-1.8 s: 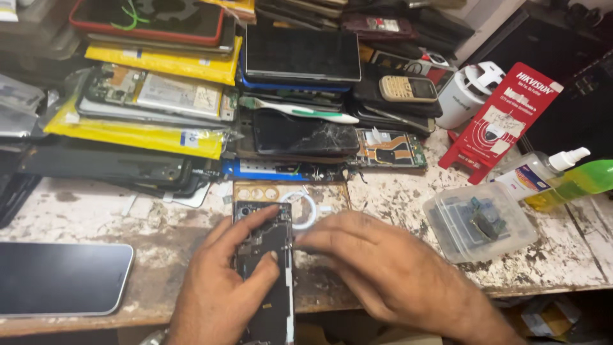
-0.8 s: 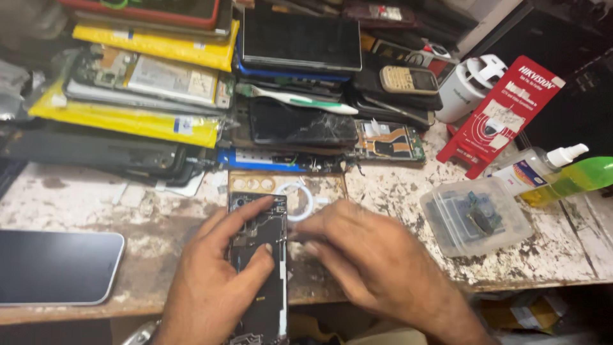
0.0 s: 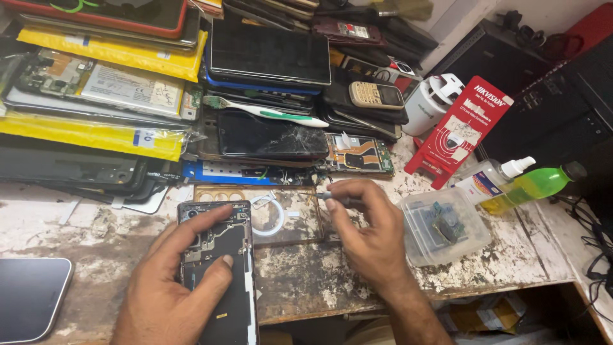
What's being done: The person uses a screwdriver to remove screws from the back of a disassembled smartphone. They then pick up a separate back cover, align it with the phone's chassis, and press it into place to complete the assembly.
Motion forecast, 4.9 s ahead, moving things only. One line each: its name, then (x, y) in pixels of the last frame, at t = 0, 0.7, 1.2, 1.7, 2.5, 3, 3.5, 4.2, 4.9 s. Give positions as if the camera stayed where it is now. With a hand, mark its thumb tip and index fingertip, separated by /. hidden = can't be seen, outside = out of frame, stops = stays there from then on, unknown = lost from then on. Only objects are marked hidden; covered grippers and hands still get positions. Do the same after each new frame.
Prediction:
smartphone with exposed internals: (220, 280) (138, 335) outside outside outside outside outside outside outside
silver precision screwdriver: (349, 200) (250, 265) (207, 289) (208, 289) outside outside outside outside hidden
left hand: (225, 262)/(226, 211) (149, 293)/(163, 263) (115, 309)/(127, 293) (130, 303)/(134, 262) (31, 342)/(16, 236) outside/(3, 239) outside outside outside/(40, 241)
right hand: (334, 202)/(334, 194) (249, 277)/(260, 257) (207, 303)/(218, 282) (209, 307)/(214, 287) outside outside outside outside outside

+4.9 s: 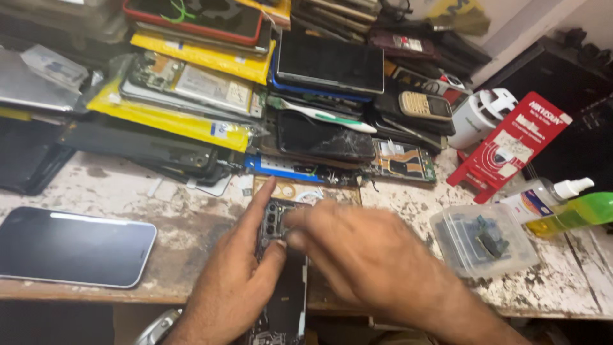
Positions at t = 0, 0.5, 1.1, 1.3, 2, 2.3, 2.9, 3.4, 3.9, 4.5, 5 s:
smartphone with exposed internals: (284, 275) (315, 290) (304, 251) (325, 245) (296, 265) (283, 268) (270, 266) (244, 264) (246, 274) (275, 297) (289, 310)
silver precision screwdriver: hidden hidden (437, 225) (434, 235) (380, 257) (361, 264) (339, 254) (277, 250) (270, 264) hidden hidden
left hand: (279, 243)/(266, 172) (312, 249)/(299, 185) (306, 238)/(292, 197) (326, 237)/(294, 177) (313, 261)/(319, 242) (297, 260)/(300, 254) (280, 257)/(264, 194) (253, 260)/(239, 188) (254, 271)/(242, 198) (279, 287)/(260, 213) (295, 304)/(273, 225)
right hand: (300, 258)/(285, 229) (333, 267)/(322, 234) (433, 232)/(439, 218) (424, 237)/(427, 226) (378, 264)/(393, 245) (359, 271)/(374, 252) (334, 265)/(345, 246) (277, 261)/(280, 243) (273, 275)/(272, 252) (308, 294)/(299, 264) outside/(320, 341)

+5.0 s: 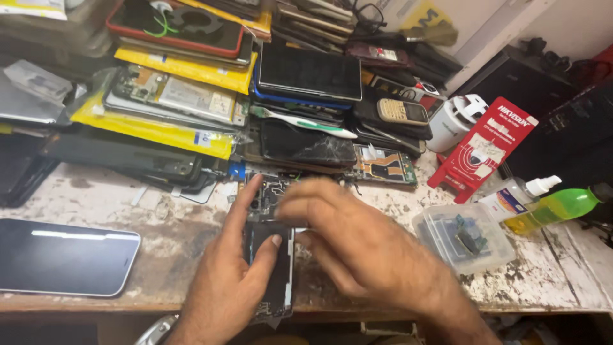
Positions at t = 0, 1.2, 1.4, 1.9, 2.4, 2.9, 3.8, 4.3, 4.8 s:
smartphone with exposed internals: (271, 245) (268, 205) (264, 190) (258, 181) (254, 182) (233, 199) (224, 204) (217, 204) (227, 215)
silver precision screwdriver: hidden (391, 155) (379, 165) (368, 159) (352, 155) (287, 185) (279, 194) (278, 192) (316, 174)
left hand: (276, 240)/(256, 174) (272, 196)/(243, 144) (265, 183)/(239, 139) (262, 173)/(242, 137) (261, 171)/(257, 150) (244, 192)/(247, 188) (231, 194)/(238, 192) (224, 193)/(233, 190) (231, 206)/(240, 207)
right hand: (306, 241)/(287, 216) (387, 159)/(396, 145) (372, 170)/(377, 158) (358, 160)/(361, 153) (342, 157)/(347, 148) (285, 196)/(294, 178) (276, 205)/(283, 189) (275, 203)/(284, 186) (314, 184)/(324, 170)

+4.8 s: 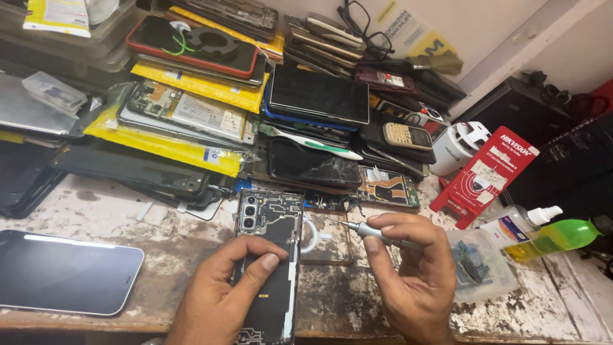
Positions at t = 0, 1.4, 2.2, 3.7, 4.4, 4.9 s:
smartphone with exposed internals: (267, 269) (269, 285) (291, 297) (295, 281) (288, 278) (281, 283)
silver precision screwdriver: (375, 233) (327, 233) (352, 233) (368, 277) (349, 273) (340, 279)
left hand: (273, 260)/(281, 260) (272, 280)/(277, 271) (296, 287)/(298, 282) (297, 265)/(309, 264) (289, 260)/(302, 260) (280, 263)/(294, 265)
right hand: (372, 243)/(388, 230) (328, 245)/(324, 220) (352, 248)/(346, 224) (360, 286)/(367, 266) (340, 281)/(347, 264) (332, 287)/(341, 271)

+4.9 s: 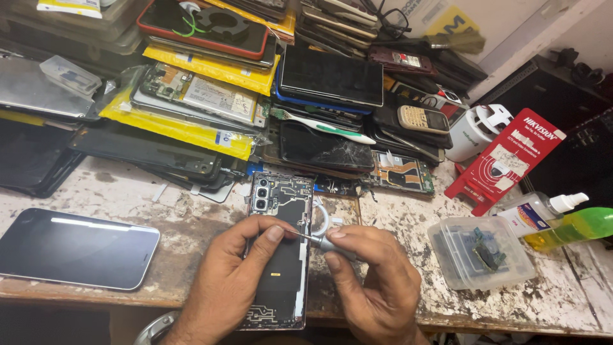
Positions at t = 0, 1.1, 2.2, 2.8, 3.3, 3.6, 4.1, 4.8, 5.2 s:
smartphone with exposed internals: (279, 252) (250, 271) (249, 270) (255, 268) (270, 266) (268, 254) (233, 216) (253, 217) (250, 228)
silver precision screwdriver: (339, 247) (288, 213) (261, 199) (276, 192) (282, 181) (272, 169) (355, 166) (356, 172) (317, 212)
left hand: (278, 232)/(293, 235) (248, 266)/(272, 240) (245, 267)/(269, 239) (256, 262)/(275, 236) (270, 257)/(287, 236) (265, 244)/(283, 224) (231, 208)/(250, 187) (262, 209)/(271, 200) (264, 221)/(270, 211)
right hand: (330, 256)/(339, 238) (279, 227)/(281, 201) (259, 213)/(275, 194) (275, 207)/(295, 184) (270, 191)/(264, 163) (267, 187)/(244, 145) (340, 166)/(341, 157) (345, 177)/(348, 165) (313, 225)/(317, 206)

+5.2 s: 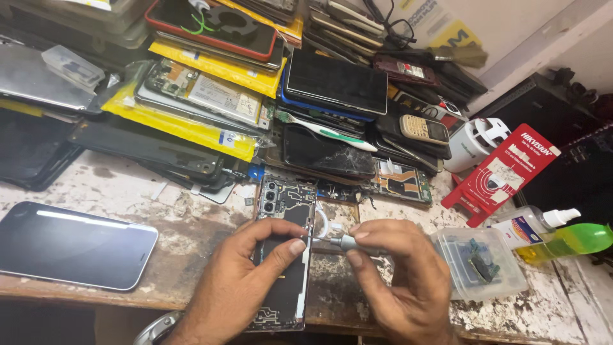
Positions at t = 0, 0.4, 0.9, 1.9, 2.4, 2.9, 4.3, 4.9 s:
smartphone with exposed internals: (282, 252) (283, 261) (292, 254) (297, 257) (295, 268) (293, 291) (311, 316) (315, 318)
silver precision screwdriver: (359, 243) (361, 259) (364, 251) (369, 258) (381, 263) (375, 244) (388, 267) (390, 261)
left hand: (297, 247)/(301, 234) (294, 250)/(300, 245) (302, 244)/(306, 238) (308, 246)/(309, 240) (303, 255)/(314, 234) (296, 291)/(312, 258) (313, 317)/(326, 281) (317, 318)/(330, 280)
right hand: (353, 256)/(362, 238) (355, 270)/(367, 252) (356, 262)/(367, 244) (361, 271)/(374, 256) (369, 277)/(383, 261) (365, 256)/(380, 237) (388, 284)/(405, 261) (387, 274)/(398, 250)

